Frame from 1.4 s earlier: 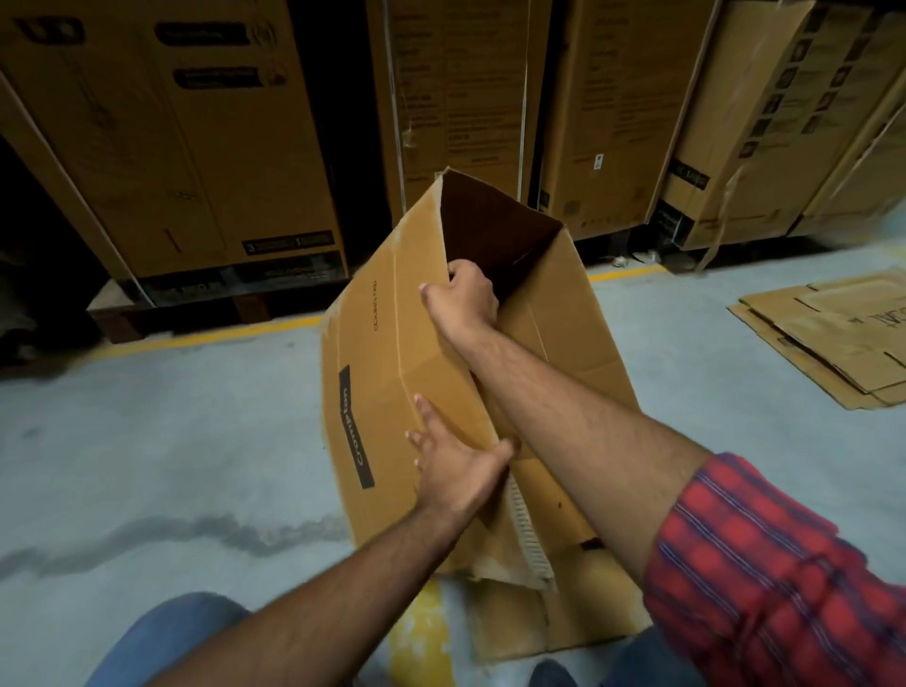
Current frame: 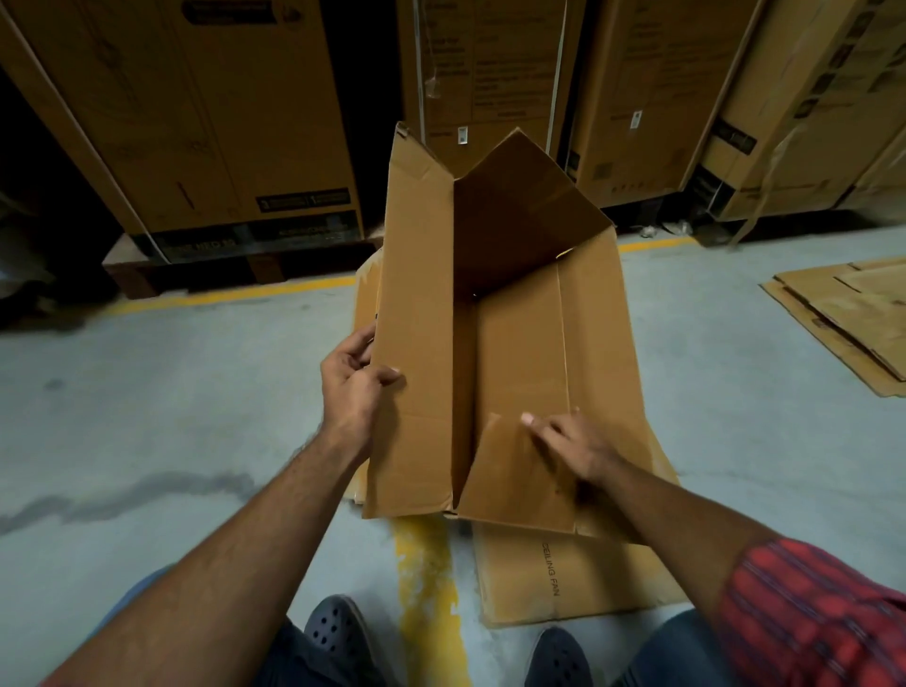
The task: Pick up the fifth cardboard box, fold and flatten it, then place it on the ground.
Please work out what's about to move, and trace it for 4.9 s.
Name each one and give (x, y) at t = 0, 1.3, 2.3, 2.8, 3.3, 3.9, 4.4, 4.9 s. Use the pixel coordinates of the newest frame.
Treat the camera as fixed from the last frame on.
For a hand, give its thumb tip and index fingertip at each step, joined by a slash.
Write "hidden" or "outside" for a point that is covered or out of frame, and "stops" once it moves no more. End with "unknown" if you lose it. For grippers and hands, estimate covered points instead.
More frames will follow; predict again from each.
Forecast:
brown Crompton ceiling fan box with torn flap: (503, 347) (444, 379) (364, 370) (414, 400) (415, 399) (402, 384) (435, 391) (449, 395)
left hand: (393, 371)/(384, 323) (344, 348)/(319, 325) (230, 316)/(239, 309) (302, 338)/(304, 335) (299, 342)/(296, 334) (285, 346)/(285, 342) (291, 359)/(280, 330) (400, 490)/(404, 414)
right hand: (522, 414)/(533, 435) (551, 412)/(552, 398) (484, 476)/(474, 488) (517, 458)/(526, 347) (459, 440)/(421, 415) (424, 308)/(435, 301) (514, 231)/(505, 193) (468, 290)/(490, 223)

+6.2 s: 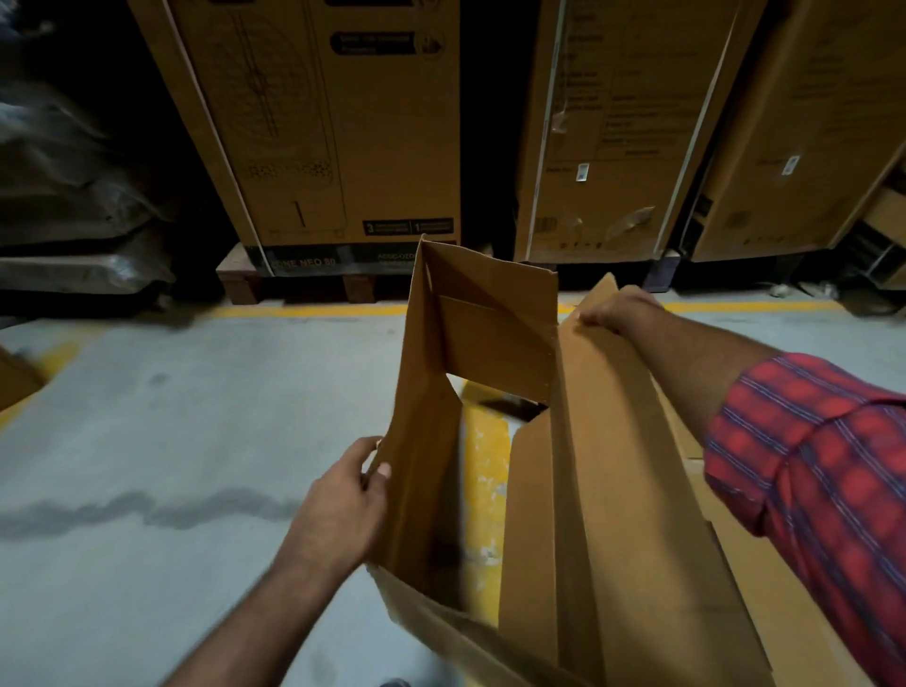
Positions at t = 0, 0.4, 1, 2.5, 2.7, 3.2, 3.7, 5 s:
brown Crompton ceiling fan box with torn flap: (545, 489) (545, 530) (573, 581) (664, 426) (654, 408) (651, 355) (606, 464) (664, 558)
left hand: (387, 462)/(392, 440) (473, 410)/(486, 389) (604, 563)/(584, 528) (650, 345)/(645, 326) (649, 337)/(628, 312) (658, 282)/(614, 248) (529, 351)/(496, 337) (583, 568)/(554, 553)
right hand: (573, 315)/(623, 308) (518, 346)/(529, 356) (561, 524)/(593, 476) (748, 312)/(705, 288) (731, 396)/(806, 283) (761, 497)/(798, 511) (799, 498)/(810, 523) (802, 608)/(868, 581)

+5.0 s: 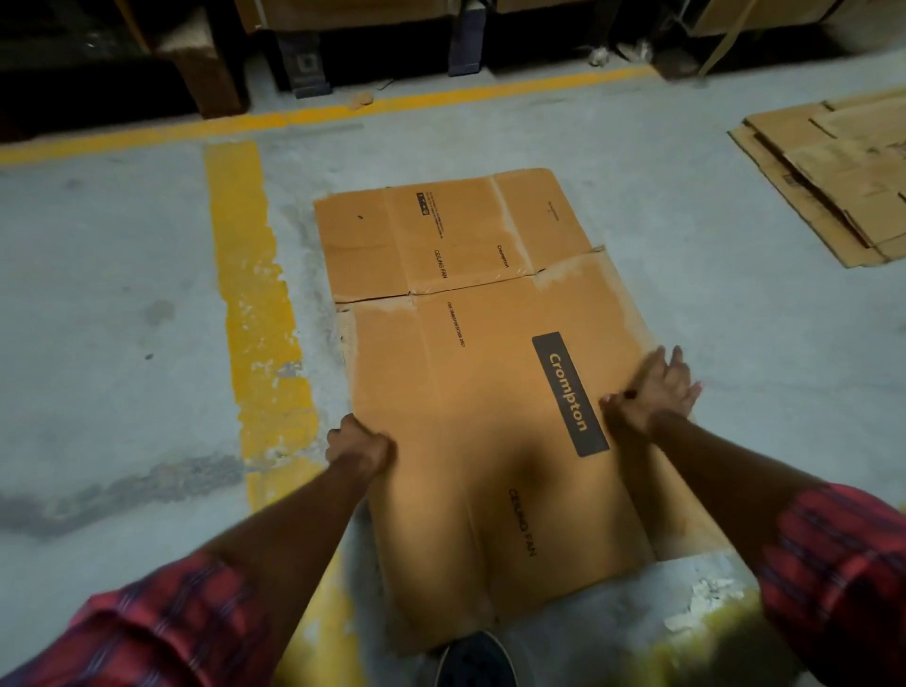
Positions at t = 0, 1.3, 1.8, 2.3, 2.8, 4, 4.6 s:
brown Crompton ceiling fan box with torn flap: (481, 390) (494, 280) (494, 280) (485, 337) (485, 351) (477, 248) outside
flat brown Crompton carton: hidden hidden hidden hidden (476, 368) (473, 302) outside
left hand: (388, 434)/(357, 427) (351, 279)/(221, 256) (420, 345)/(351, 358) (432, 379)/(368, 388) (405, 384)/(365, 414) (342, 275)/(293, 320) unknown
right hand: (606, 397)/(662, 353) (688, 281)/(725, 252) (630, 344)/(666, 324) (581, 375)/(621, 374) (603, 384)/(631, 392) (627, 263)/(666, 301) outside

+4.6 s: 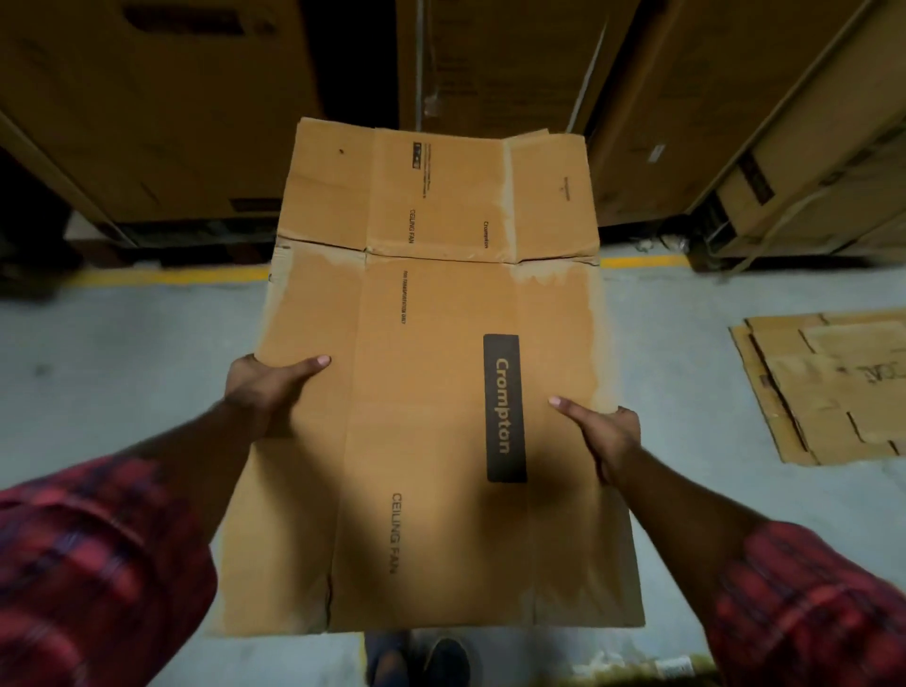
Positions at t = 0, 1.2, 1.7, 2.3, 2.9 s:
brown Crompton ceiling fan box with torn flap: (436, 368) outside (5, 387) (123, 451) (149, 447)
flat brown Crompton carton: (436, 368) outside (30, 389) (135, 451) (161, 448)
left hand: (331, 355)/(293, 370) outside outside (48, 466)/(29, 479) (100, 476)/(37, 468)
right hand: (552, 401)/(592, 414) (80, 364)/(207, 376) (142, 397)/(219, 411) (210, 450)/(258, 449) (218, 457)/(269, 451)

